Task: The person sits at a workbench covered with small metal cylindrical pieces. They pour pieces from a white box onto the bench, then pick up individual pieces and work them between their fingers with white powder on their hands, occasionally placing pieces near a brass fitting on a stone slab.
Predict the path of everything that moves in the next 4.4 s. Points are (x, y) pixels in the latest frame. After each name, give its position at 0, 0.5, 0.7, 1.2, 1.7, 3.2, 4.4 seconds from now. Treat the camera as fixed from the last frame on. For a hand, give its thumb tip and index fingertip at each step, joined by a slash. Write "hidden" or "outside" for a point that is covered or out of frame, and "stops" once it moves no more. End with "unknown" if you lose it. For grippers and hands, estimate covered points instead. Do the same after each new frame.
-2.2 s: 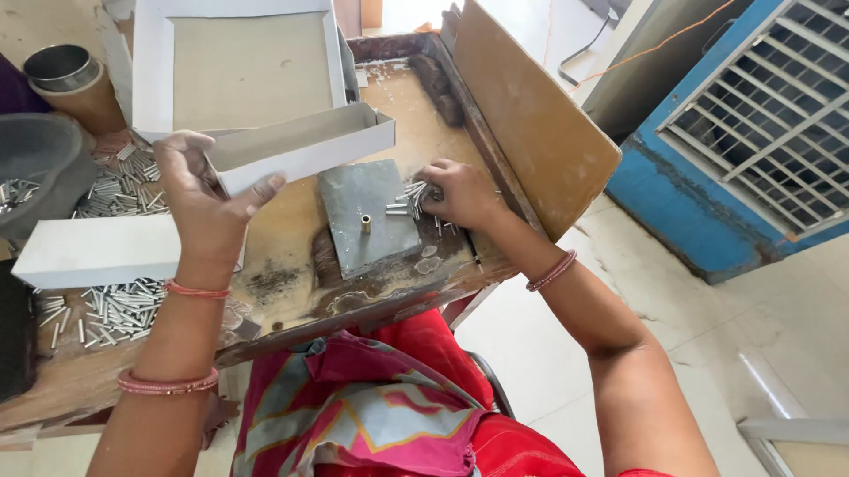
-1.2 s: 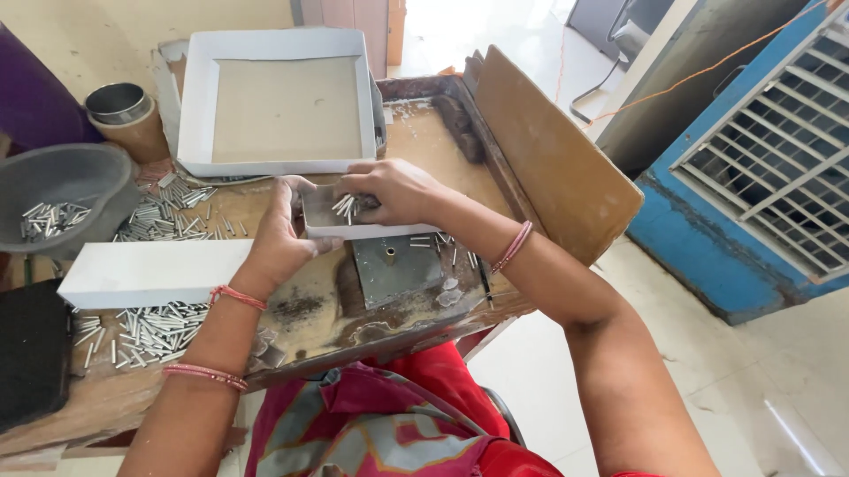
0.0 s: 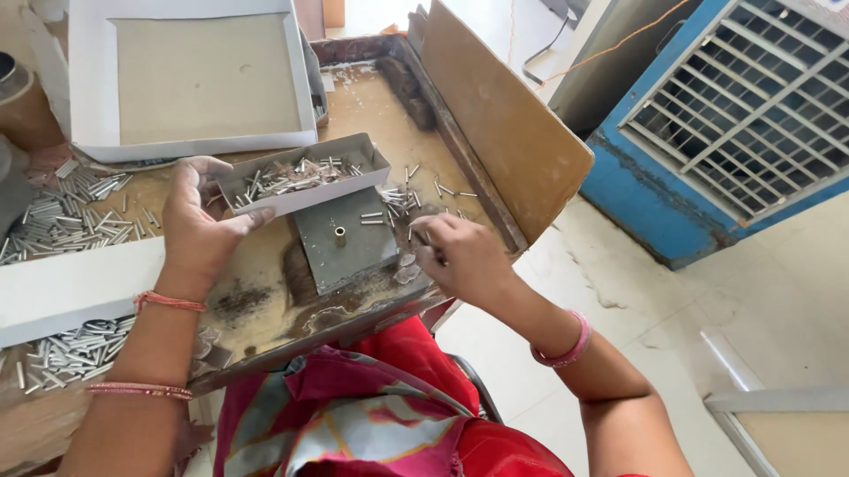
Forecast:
narrow open white cardboard box: (302, 179) (280, 154) (279, 153) (278, 156) (278, 156) (272, 167) (301, 183)
handful of small metal tubes: (295, 179) (272, 158) (270, 157) (270, 160) (270, 160) (267, 169) (289, 181)
handful of small metal tubes: (402, 201) (402, 201) (402, 201) (402, 201) (402, 201) (477, 209) (359, 122)
left hand: (271, 214)/(228, 172) (252, 201)/(194, 168) (252, 199)/(195, 167) (252, 197)/(191, 164) (251, 202)/(191, 166) (243, 209)/(185, 175) (262, 214)/(224, 161)
right hand: (431, 249)/(418, 226) (478, 239)/(481, 227) (475, 239)/(473, 222) (479, 231)/(477, 213) (450, 210)/(437, 193) (421, 239)/(421, 205) (341, 124)/(347, 117)

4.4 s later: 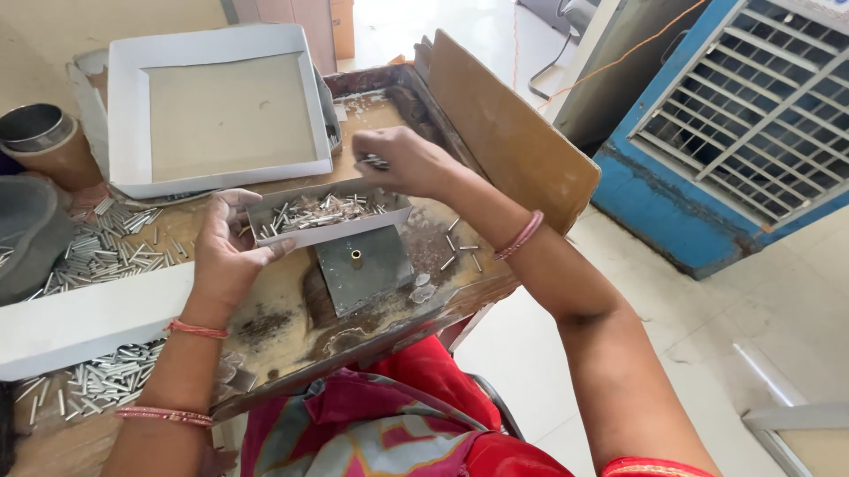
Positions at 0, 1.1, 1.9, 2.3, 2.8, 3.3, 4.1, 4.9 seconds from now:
narrow open white cardboard box: (326, 215) (322, 219) (327, 217) (333, 217) (332, 214) (328, 209) (316, 197) (214, 148)
handful of small metal tubes: (375, 162) (370, 207) (366, 206) (368, 208) (362, 206) (360, 198) (346, 190) (232, 137)
small bunch of metal tubes: (460, 249) (427, 241) (450, 251) (446, 247) (449, 241) (379, 163) hidden hidden
left hand: (292, 245)/(258, 199) (297, 249)/(265, 211) (299, 248)/(266, 203) (300, 250)/(266, 204) (299, 249)/(264, 204) (295, 242)/(260, 197) (283, 236)/(238, 196) (168, 178)/(105, 136)
right hand: (361, 160)/(367, 153) (428, 284)/(416, 255) (443, 277)/(456, 239) (447, 247)/(452, 239) (451, 253)/(454, 243) (376, 177)/(375, 163) (438, 277)/(446, 260) (294, 117)/(296, 111)

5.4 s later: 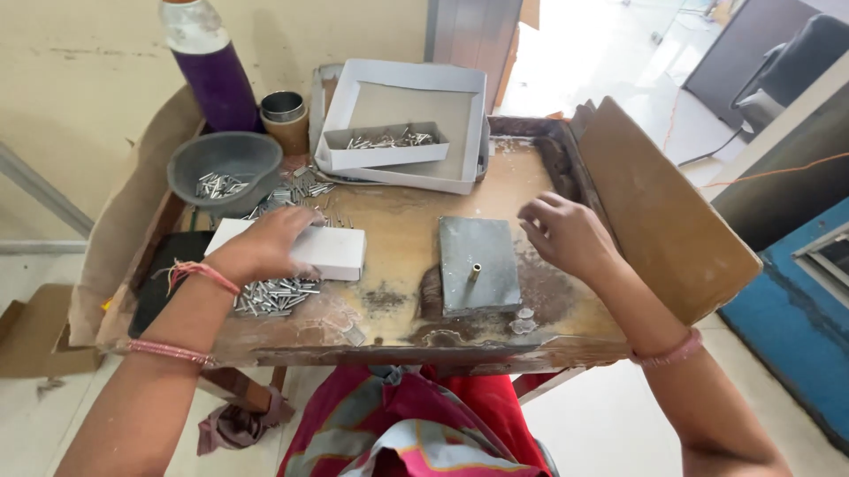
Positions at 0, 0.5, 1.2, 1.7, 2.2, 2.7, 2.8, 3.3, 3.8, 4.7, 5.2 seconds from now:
long white box lid: (289, 249) (394, 119) (381, 152) (381, 152) (381, 152) (381, 152) (381, 152) (381, 152) hidden hidden hidden
small silver metal tube: hidden hidden hidden (348, 258) (348, 258) (348, 258) (348, 258) (348, 258) (348, 258) (348, 258) (401, 291)
left hand: (313, 279)/(318, 223) (411, 140)/(396, 92) (416, 234)/(416, 207) (434, 300)/(428, 260) (407, 257)/(424, 252) (405, 308)/(410, 290) (409, 313)/(411, 297) (419, 293)/(407, 268) (425, 273)/(420, 264) (443, 360)/(443, 362) (345, 266)/(347, 257)
right hand: (524, 222)/(526, 219) (575, 289)/(575, 282) (572, 293)/(570, 283) (494, 320)/(492, 313) (418, 311)/(414, 301) (424, 307)/(424, 297) (422, 310)/(420, 301) (440, 345)/(441, 336) (440, 358)/(439, 351) (449, 368)/(452, 354) (466, 355)/(468, 348)

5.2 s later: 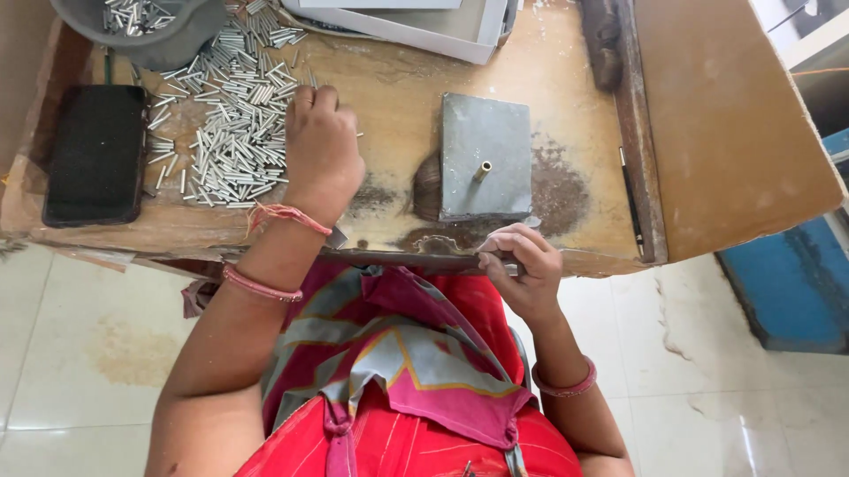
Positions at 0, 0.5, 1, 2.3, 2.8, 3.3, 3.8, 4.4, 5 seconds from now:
small silver metal tube: (423, 177) (502, 233) hidden (510, 258) (507, 264) (514, 270) (512, 261) (546, 221) (576, 187)
left hand: (341, 137)/(343, 124) (485, 238)/(492, 232) (480, 258)/(493, 246) (494, 271)/(485, 261) (501, 273)/(490, 271) (505, 274)/(495, 273) (512, 270)/(498, 269) (440, 175)/(441, 157) (411, 124)/(435, 132)
right hand: (484, 251)/(488, 245) (509, 239)/(504, 238) (510, 262)/(502, 248) (513, 273)/(521, 242) (512, 277)/(518, 263) (519, 276)/(530, 267) (515, 272)/(521, 263) (582, 188)/(592, 183) (442, 202)/(443, 188)

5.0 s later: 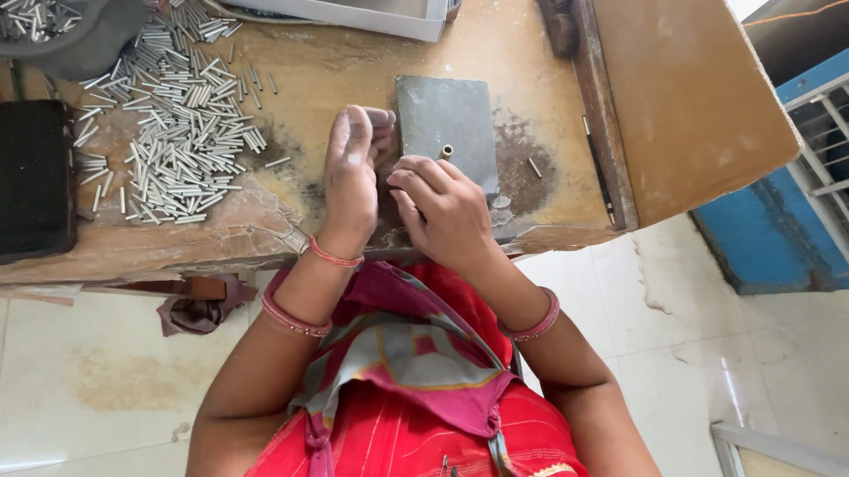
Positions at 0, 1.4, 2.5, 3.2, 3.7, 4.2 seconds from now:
left hand: (353, 113)/(382, 119) (422, 229)/(422, 223) (431, 215)/(428, 213) (447, 174)/(442, 156) (445, 181)/(443, 169) (450, 184)/(444, 161)
right hand: (397, 194)/(395, 180) (442, 238)/(452, 223) (445, 218)/(444, 205) (452, 165)/(444, 135) (459, 183)/(452, 141) (463, 154)/(468, 150)

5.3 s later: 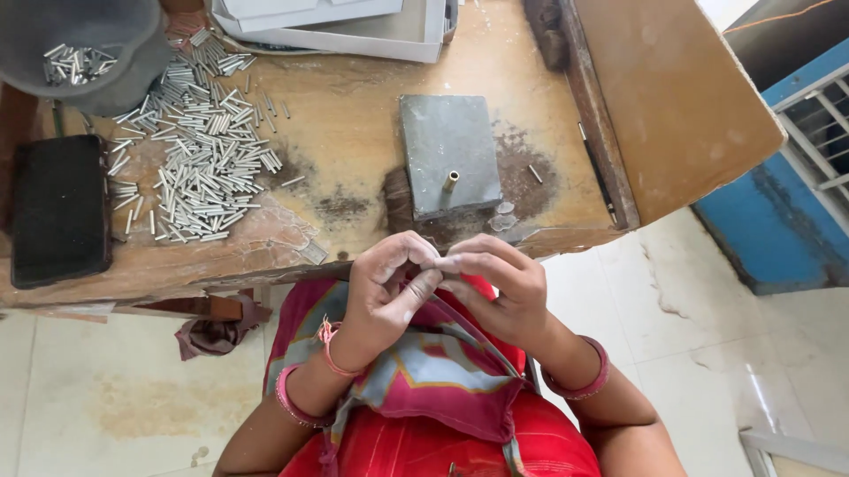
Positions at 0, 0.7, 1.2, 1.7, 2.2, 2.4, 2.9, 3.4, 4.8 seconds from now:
small silver metal tube: (292, 182) hidden hidden (452, 258) (464, 270) (461, 263) (467, 273) (473, 274) (545, 181)
left hand: (439, 274)/(433, 275) (380, 216)/(379, 206) (449, 258)/(450, 250) (447, 274)/(460, 267) (458, 277)/(448, 270) (451, 270)/(442, 265) (464, 279)/(456, 273) (466, 279)/(456, 276) (411, 191)/(410, 170)
right hand: (446, 282)/(446, 261) (453, 258)/(456, 250) (465, 253)/(461, 254) (477, 277)/(473, 268) (486, 276)/(482, 269) (478, 275)/(473, 265) (484, 279)/(478, 266) (481, 278)/(489, 266) (468, 194)/(471, 169)

